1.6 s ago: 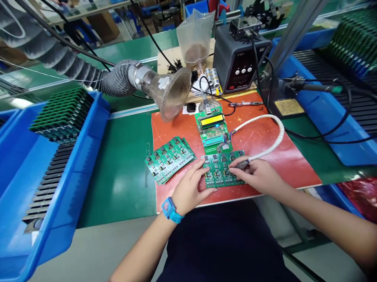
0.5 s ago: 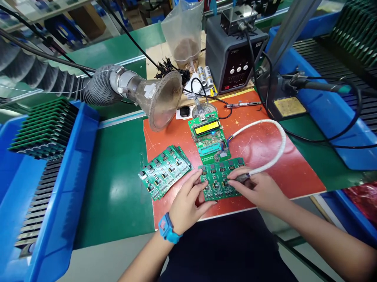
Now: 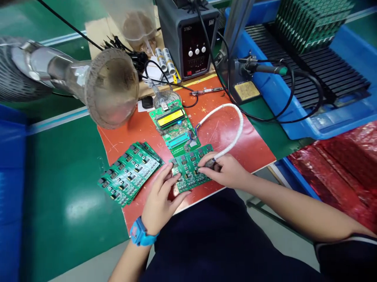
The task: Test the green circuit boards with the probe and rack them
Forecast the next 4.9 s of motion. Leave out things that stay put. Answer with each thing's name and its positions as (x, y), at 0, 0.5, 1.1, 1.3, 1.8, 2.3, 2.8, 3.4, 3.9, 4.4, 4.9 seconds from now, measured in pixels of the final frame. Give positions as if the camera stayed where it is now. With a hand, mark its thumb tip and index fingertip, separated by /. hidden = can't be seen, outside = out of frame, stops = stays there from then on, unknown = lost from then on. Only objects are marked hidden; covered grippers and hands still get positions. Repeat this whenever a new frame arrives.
test probe with white cable: (210, 162) (211, 165) (215, 167) (215, 167) (207, 173) (203, 174) stops
left hand: (186, 192)/(181, 176) (188, 196)/(176, 173) (187, 195)/(177, 172) (187, 195)/(176, 172) (187, 195)/(177, 172) (187, 195)/(176, 172) (186, 194)/(182, 176) (189, 199)/(175, 178) (189, 199)/(177, 180) (188, 195)/(176, 169) (188, 194)/(177, 170)
right hand: (199, 170)/(199, 169) (201, 170)/(201, 171) (203, 171)/(202, 171) (202, 170)/(201, 168) (195, 176)/(194, 174) (192, 174)/(190, 175) stops

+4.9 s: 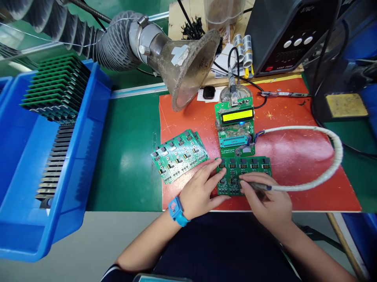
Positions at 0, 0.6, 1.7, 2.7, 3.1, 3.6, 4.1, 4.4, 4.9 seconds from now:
test probe with white cable: (261, 186) (261, 188) (246, 190) (246, 189) (246, 189) (246, 189) (246, 189) (246, 189) (266, 192)
left hand: (230, 198)/(228, 170) (230, 198)/(229, 171) (229, 197)/(229, 170) (228, 196)/(229, 171) (227, 195)/(229, 171) (227, 196)/(229, 171) (226, 195)/(228, 172) (227, 195)/(229, 167) (234, 200)/(233, 160)
right hand: (244, 181)/(243, 181) (241, 185)/(239, 181) (231, 182)/(230, 182) (232, 184)/(230, 182) (232, 183)/(230, 183) (232, 183)/(230, 183) (232, 183)/(230, 183) (233, 183)/(230, 183) (249, 189)/(246, 186)

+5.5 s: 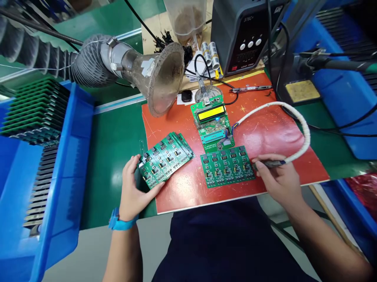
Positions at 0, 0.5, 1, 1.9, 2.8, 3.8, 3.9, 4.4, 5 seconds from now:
test probe with white cable: (274, 164) (272, 164) (270, 165) (270, 164) (270, 164) (271, 163) (272, 164) (264, 165) (262, 166)
left hand: (161, 181)/(136, 156) (168, 182)/(149, 158) (168, 182)/(150, 159) (170, 180)/(146, 157) (187, 190)/(179, 176) (213, 191)/(210, 170) stops
right hand: (255, 162)/(257, 158) (255, 165)/(254, 162) (254, 165)/(252, 161) (254, 164)/(253, 162) (253, 164)/(252, 161) (255, 163)/(253, 161) (256, 163)/(254, 161) (248, 165)/(246, 165) (246, 168)/(244, 165)

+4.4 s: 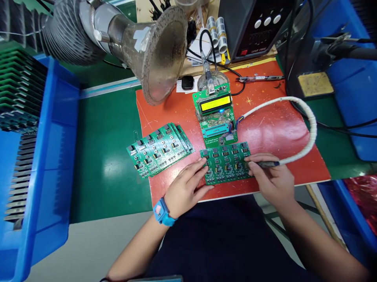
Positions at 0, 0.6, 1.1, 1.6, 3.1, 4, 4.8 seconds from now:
test probe with white cable: (269, 164) (266, 165) (263, 165) (264, 164) (263, 164) (266, 164) (256, 168)
left hand: (212, 188)/(210, 168) (212, 187)/(210, 168) (220, 192)/(218, 166) (236, 184)/(238, 162) (227, 182)/(226, 166) (214, 174)/(218, 168) (215, 175)/(217, 168)
right hand: (251, 163)/(249, 162) (249, 165)/(247, 163) (248, 164)/(245, 162) (248, 163)/(245, 162) (248, 163)/(246, 163) (250, 164)/(247, 163) (239, 168)/(238, 166)

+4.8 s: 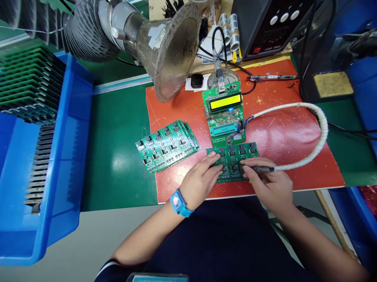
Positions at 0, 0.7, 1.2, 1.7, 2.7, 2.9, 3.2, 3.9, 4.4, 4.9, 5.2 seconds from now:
left hand: (221, 173)/(223, 167) (247, 216)/(267, 203) unknown

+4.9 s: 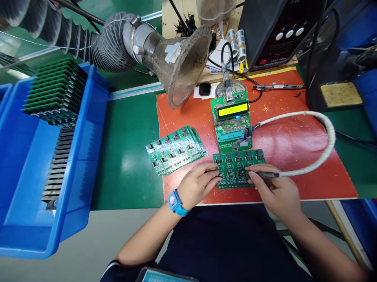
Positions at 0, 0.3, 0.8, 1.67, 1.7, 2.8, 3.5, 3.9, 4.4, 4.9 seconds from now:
test probe with white cable: (268, 175) (268, 175) (268, 175) (268, 175) (268, 175) (255, 176) stops
left hand: (220, 179)/(220, 174) (221, 179)/(224, 172) (222, 181)/(225, 170) (229, 192)/(225, 173) stops
right hand: (252, 174)/(249, 172) (252, 173)/(248, 172) (252, 173)/(249, 173) (251, 174)/(249, 173) (251, 174)/(249, 173) (240, 175)/(237, 174) stops

